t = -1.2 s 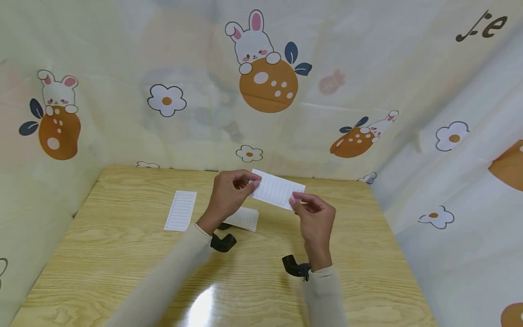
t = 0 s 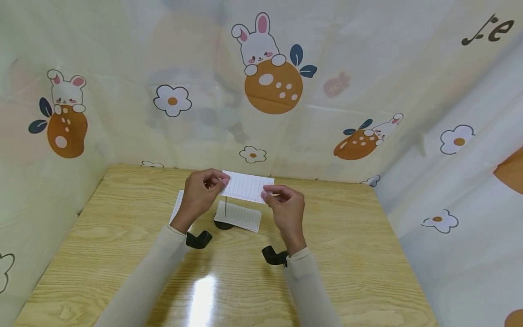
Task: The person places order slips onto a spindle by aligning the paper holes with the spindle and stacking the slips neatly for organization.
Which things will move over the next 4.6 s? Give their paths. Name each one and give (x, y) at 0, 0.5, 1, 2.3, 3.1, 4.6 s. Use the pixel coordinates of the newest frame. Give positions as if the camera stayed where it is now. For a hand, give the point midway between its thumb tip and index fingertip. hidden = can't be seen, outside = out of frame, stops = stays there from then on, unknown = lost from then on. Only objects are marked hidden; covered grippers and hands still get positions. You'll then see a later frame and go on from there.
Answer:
white lined order slip: (247, 187) (244, 190) (243, 193) (242, 202) (240, 211) (240, 215)
left hand: (238, 180) (236, 181) (235, 184) (236, 193) (235, 201) (230, 203)
right hand: (272, 190) (269, 192) (267, 195) (266, 203) (263, 213) (264, 218)

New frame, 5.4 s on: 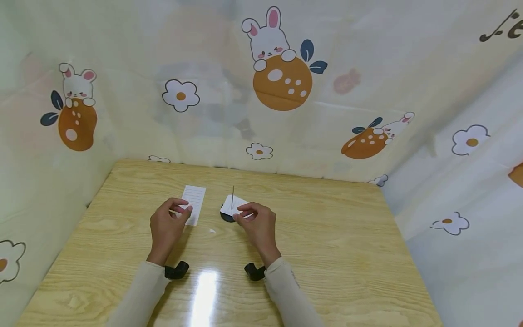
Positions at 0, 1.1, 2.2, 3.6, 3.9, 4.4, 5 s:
white lined order slip: (192, 204) (192, 204) (186, 205) (184, 205) (180, 201) (177, 199) (188, 188)
left hand: (200, 204) (191, 214) (190, 212) (189, 214) (187, 214) (185, 209) (184, 193)
right hand: (245, 210) (204, 202) (203, 189) (203, 189) (200, 186) (202, 186) (215, 181)

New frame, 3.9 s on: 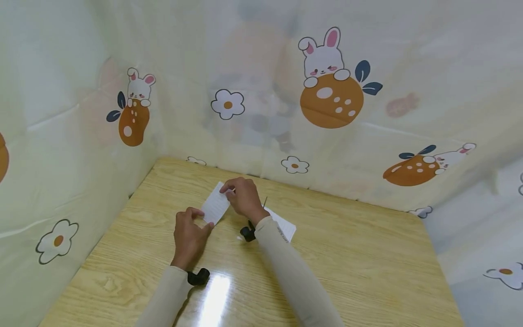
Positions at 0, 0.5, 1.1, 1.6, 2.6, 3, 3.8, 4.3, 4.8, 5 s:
white lined order slip: (216, 204) (214, 203) (226, 194) (245, 189) (279, 193) (282, 198) (282, 202) (281, 205) (280, 209) (280, 210)
left hand: (218, 218) (218, 213) (219, 197) (234, 188) (268, 185) (273, 187) (274, 190) (273, 193) (272, 197) (271, 199)
right hand: (234, 192) (236, 192) (250, 189) (270, 187) (302, 197) (306, 203) (304, 209) (304, 211) (303, 215) (302, 216)

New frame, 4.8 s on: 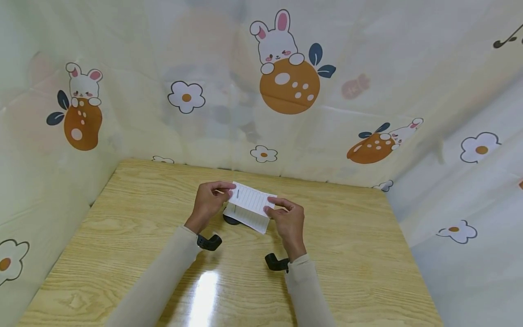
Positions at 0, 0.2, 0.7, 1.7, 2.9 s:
white lined order slip: (252, 200) (252, 201) (250, 205) (248, 213) hidden
left hand: (243, 189) (242, 190) (242, 194) (241, 201) unknown
right hand: (274, 203) (274, 204) (272, 207) (269, 214) unknown

